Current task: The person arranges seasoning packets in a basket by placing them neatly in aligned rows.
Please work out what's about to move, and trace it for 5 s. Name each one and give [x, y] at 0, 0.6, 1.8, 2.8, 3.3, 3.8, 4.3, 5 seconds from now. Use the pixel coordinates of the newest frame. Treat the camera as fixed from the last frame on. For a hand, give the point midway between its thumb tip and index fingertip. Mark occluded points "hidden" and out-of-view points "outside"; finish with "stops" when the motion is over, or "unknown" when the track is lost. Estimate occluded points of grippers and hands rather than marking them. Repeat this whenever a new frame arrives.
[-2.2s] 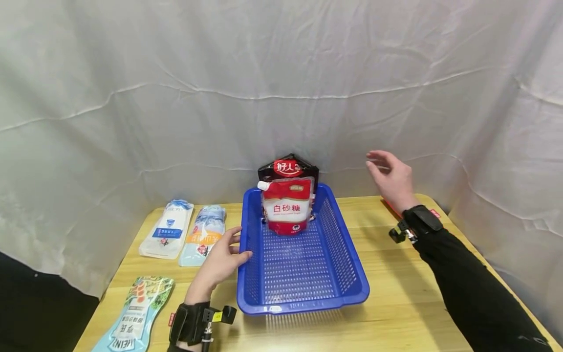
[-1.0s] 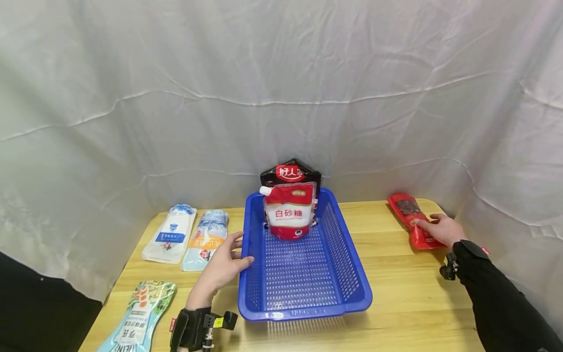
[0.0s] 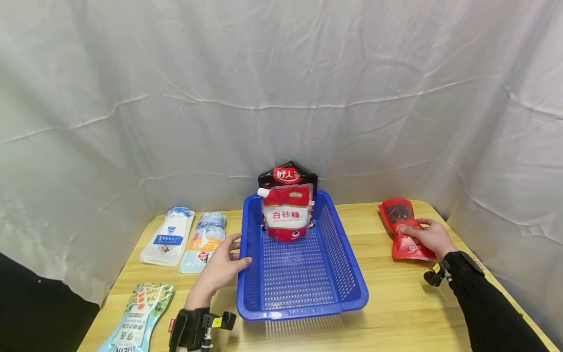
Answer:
red dried chili packet: [405, 230] [386, 219] [303, 251] [297, 268] [292, 266] [282, 248] [280, 238] [285, 237]
left hand: [248, 246] [248, 246] [240, 234] [265, 235] [261, 233] [247, 225] [241, 222] [245, 224]
right hand: [413, 224] [392, 211] [310, 238] [297, 260] [298, 249] [323, 219] [312, 228] [313, 229]

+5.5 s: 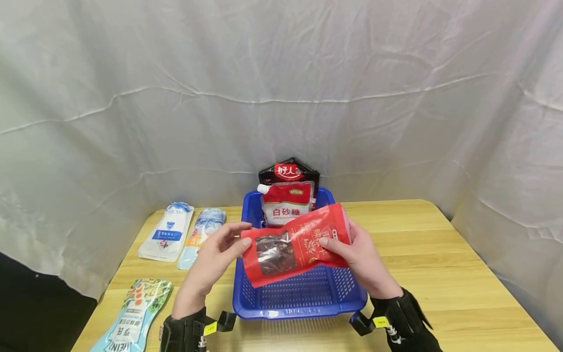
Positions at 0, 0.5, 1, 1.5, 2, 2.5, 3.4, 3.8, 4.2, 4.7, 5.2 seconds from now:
red dried chili packet: [296, 244] [297, 257] [297, 255] [294, 232] [300, 233] [302, 236] [290, 255] [290, 255] [287, 249] [291, 250] [293, 228]
left hand: [253, 234] [272, 255] [271, 252] [266, 239] [273, 240] [276, 242] [278, 238] [279, 238] [279, 238] [283, 244] [247, 233]
right hand: [324, 228] [322, 235] [328, 225] [327, 218] [310, 229] [312, 231] [299, 242] [301, 240] [308, 223] [306, 234] [308, 215]

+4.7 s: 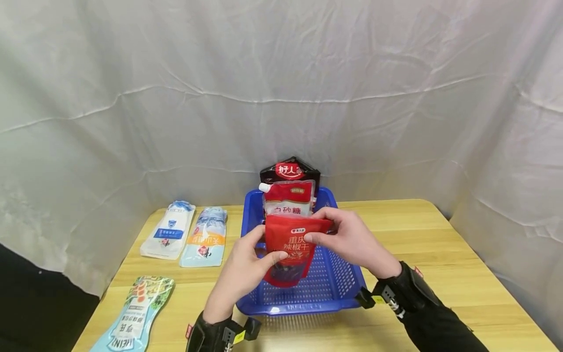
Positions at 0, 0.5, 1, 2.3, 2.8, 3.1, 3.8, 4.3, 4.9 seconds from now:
red dried chili packet: [293, 247] [294, 226] [296, 221] [291, 222] stops
left hand: [285, 241] [250, 231] [245, 237] [247, 244] [247, 244] [247, 244] [241, 239] [202, 216] [200, 223]
right hand: [308, 231] [309, 213] [309, 208] [310, 201] [341, 209] [344, 216] [345, 223] stops

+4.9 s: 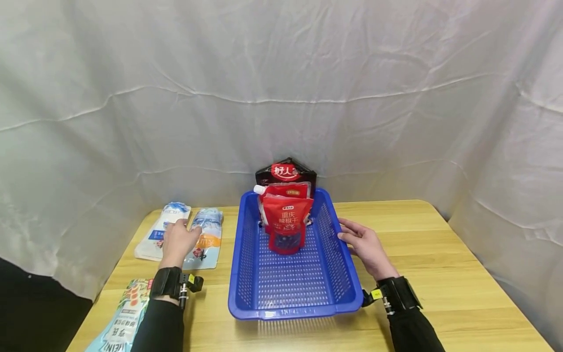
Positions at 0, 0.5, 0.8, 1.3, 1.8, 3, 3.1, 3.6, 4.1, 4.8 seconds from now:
light blue and orange salt packet: [205, 239] [205, 238] [205, 238] [207, 238] [204, 244] [213, 232] [218, 233] [243, 239] [263, 244] [280, 247]
left hand: [195, 224] [201, 231] [202, 232] [202, 228] [194, 230] [199, 215] [205, 215] [233, 218] [255, 221] [271, 225]
right hand: [341, 225] [341, 226] [341, 226] [341, 226] [341, 226] [343, 224] [345, 222] [338, 221] [293, 230] [293, 234]

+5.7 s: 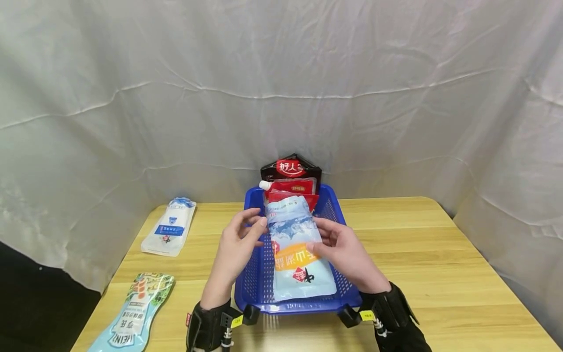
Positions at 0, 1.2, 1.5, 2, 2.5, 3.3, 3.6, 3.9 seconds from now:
light blue and orange salt packet: [296, 248] [287, 265] [281, 256] [271, 237] [275, 232] [282, 234] [285, 240] [287, 245]
left hand: [265, 215] [269, 221] [261, 215] [244, 206] [242, 204] [246, 208] [250, 213] [260, 229]
right hand: [309, 232] [295, 241] [295, 235] [303, 224] [302, 228] [306, 228] [309, 228] [311, 233]

